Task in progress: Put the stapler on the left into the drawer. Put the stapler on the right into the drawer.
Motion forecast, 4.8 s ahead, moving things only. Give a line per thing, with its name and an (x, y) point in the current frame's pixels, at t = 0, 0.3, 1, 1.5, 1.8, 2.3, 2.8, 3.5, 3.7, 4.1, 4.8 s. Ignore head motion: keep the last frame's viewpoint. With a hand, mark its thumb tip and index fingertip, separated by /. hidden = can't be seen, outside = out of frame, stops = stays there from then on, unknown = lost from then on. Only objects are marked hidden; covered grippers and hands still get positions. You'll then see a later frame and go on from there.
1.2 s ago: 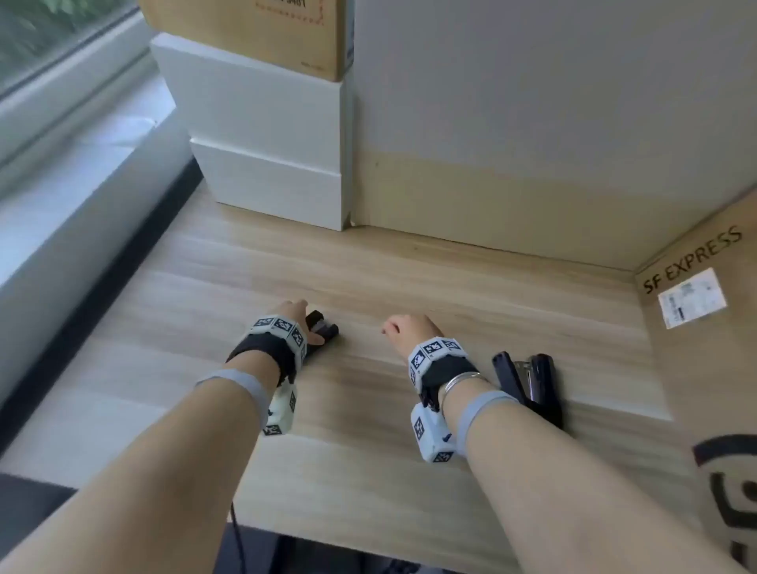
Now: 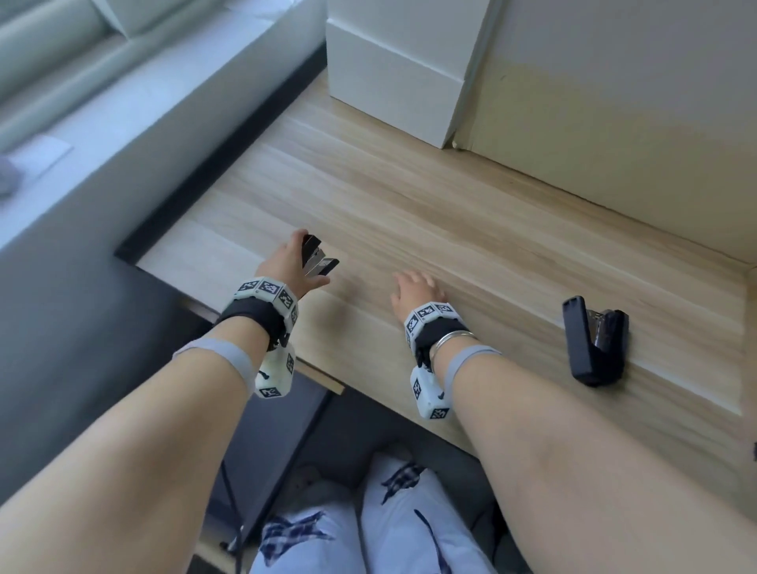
small black stapler: (313, 260) (225, 308) (207, 387) (217, 383) (222, 388) (217, 387) hidden hidden hidden hidden hidden
large black stapler: (595, 343) (595, 343) (595, 343) (595, 343) (595, 343) (595, 343) (595, 343) (596, 327) (592, 327) (567, 325) (537, 315)
left hand: (329, 278)/(303, 235) (237, 326)/(210, 291) (209, 398)/(196, 388) (216, 392)/(205, 383) (220, 395)/(212, 385) (220, 393)/(203, 379) (212, 318)/(210, 315) (388, 289)/(387, 286) (397, 287)/(398, 288) (408, 288)/(408, 289) (411, 298)/(411, 297)
right hand: (398, 292)/(395, 273) (348, 312)/(354, 278) (333, 313)/(343, 280) (334, 316)/(343, 282) (333, 316)/(342, 282) (332, 316)/(341, 281) (351, 310)/(355, 281) (567, 343)/(604, 308) (564, 344)/(627, 319) (549, 343)/(602, 337) (514, 339)/(577, 301)

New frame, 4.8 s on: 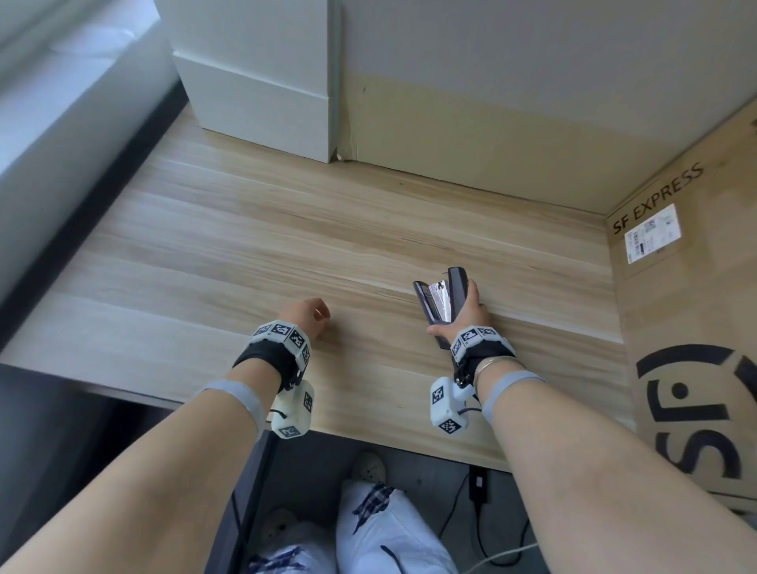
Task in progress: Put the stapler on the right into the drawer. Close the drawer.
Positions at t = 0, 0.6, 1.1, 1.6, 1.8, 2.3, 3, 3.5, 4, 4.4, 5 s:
large black stapler: (444, 303) (384, 290) (288, 307) (156, 370) (111, 415) (138, 503) (189, 478) (189, 480) (177, 498) stops
gray drawer with wooden front: (239, 497) (239, 497) (239, 497) (239, 497) (239, 497) (239, 497) (239, 497) (239, 497) (239, 497) (239, 497) (208, 443)
left hand: (323, 319)/(325, 317) (380, 283)/(375, 296) (306, 295)/(297, 285) (168, 370)/(173, 356) (123, 417)/(120, 397) (149, 517)/(139, 480) (194, 495)/(186, 471) (205, 493)/(180, 471) (74, 566)/outside outside (132, 505)/(122, 544)
right hand: (426, 332)/(472, 283) (379, 319)/(403, 274) (302, 339)/(297, 285) (203, 370)/(179, 342) (216, 341)/(204, 338) (259, 336)/(262, 305) (260, 340)/(260, 307) (262, 341)/(261, 307) stops

